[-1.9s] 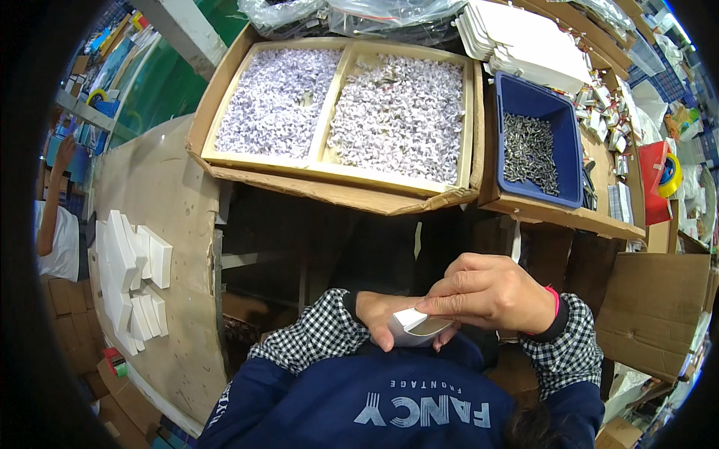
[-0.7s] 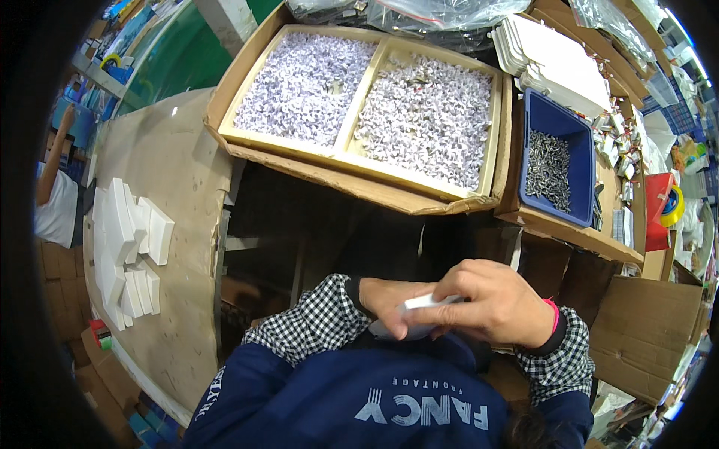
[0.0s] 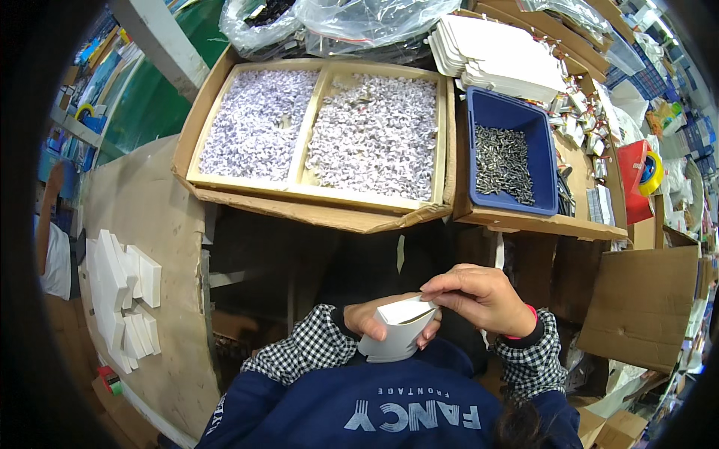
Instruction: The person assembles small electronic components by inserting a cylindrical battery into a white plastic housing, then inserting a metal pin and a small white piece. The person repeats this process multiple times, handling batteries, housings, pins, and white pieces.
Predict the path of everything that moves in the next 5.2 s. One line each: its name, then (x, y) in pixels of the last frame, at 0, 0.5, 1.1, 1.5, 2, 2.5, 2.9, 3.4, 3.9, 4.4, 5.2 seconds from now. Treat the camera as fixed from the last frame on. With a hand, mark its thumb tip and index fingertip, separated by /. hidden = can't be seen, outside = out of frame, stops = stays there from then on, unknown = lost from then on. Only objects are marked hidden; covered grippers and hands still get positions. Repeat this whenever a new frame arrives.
small white cardboard box: (400, 330) (403, 328) (399, 329) (401, 326) (398, 333) (402, 336) (401, 336) (407, 334) (405, 339) (417, 315) (420, 320)
left hand: (380, 335)/(445, 312) (376, 339)/(444, 312) (382, 339)/(443, 310) (378, 339)/(443, 306) (370, 344)/(440, 315) (377, 353)/(443, 314) (378, 346)/(447, 316) (390, 335)/(452, 308) (380, 347)/(450, 316) (400, 297)/(413, 266) (405, 302)/(412, 285)
right hand: (439, 300)/(427, 288) (445, 302)/(435, 296) (437, 317)/(424, 301) (439, 319)/(436, 299) (427, 329)/(431, 312) (429, 334)/(432, 316) (431, 332)/(435, 317) (437, 326)/(442, 309) (431, 334)/(436, 323) (433, 310)/(445, 271) (437, 309)/(439, 280)

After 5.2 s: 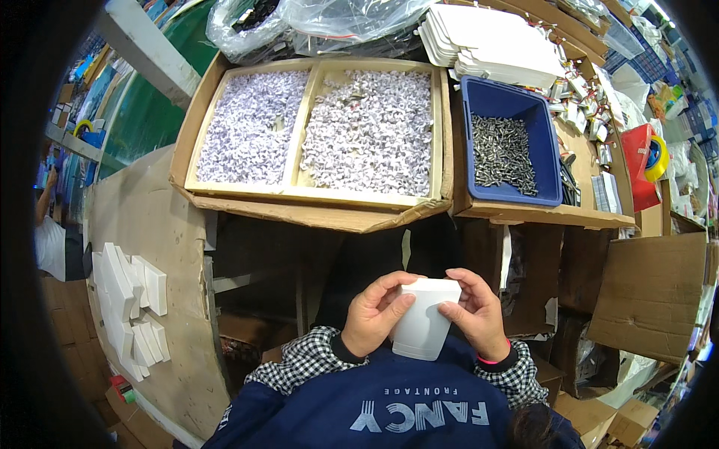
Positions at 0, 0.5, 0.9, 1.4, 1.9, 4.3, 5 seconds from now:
small white cardboard box: (425, 318) (437, 305) (443, 314) (445, 295) (428, 293) (424, 276) (424, 278)
left hand: (409, 300)/(415, 282) (429, 308)/(428, 281) (434, 325)/(435, 301) (430, 296)/(426, 271) (419, 287)/(415, 266) (420, 290)/(413, 265) (425, 298)/(414, 269)
right hand: (442, 305)/(443, 275) (441, 305)/(453, 280) (460, 320)/(454, 292) (461, 302)/(478, 270) (658, 196)/(648, 196) (437, 285)/(432, 287) (433, 284)/(432, 290)

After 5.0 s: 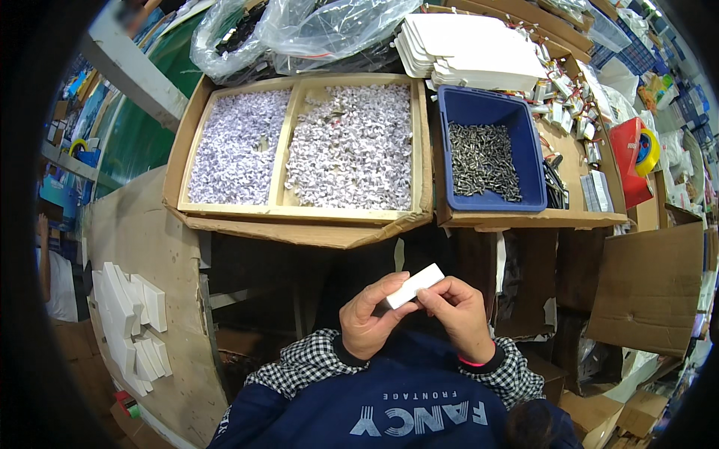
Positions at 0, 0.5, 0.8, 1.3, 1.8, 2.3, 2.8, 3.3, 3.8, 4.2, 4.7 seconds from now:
small white cardboard box: (413, 288) (416, 288) (414, 288) (414, 294) (420, 310) (436, 316) (433, 321) (432, 318) (412, 332) (420, 343) (412, 343)
small clear plastic packet: hidden hidden hidden hidden hidden hidden hidden hidden hidden (596, 191) (617, 172)
left hand: (415, 308)/(402, 280) (413, 311)/(411, 294) (411, 310)/(408, 294) (411, 304)/(405, 282) (414, 308)/(410, 279) (414, 334)/(426, 268) (427, 358)/(438, 283) (428, 361)/(443, 288) (414, 367)/(434, 300) (418, 373)/(444, 307) (409, 372)/(437, 307)
right hand: (422, 294)/(421, 300) (422, 294)/(416, 303) (421, 292)/(415, 301) (410, 302)/(440, 282) (427, 307)/(423, 278) (448, 320)/(440, 287) (443, 369)/(442, 275) (424, 355)/(437, 275) (609, 181)/(595, 164) (607, 179)/(598, 168) (636, 173)/(635, 167)

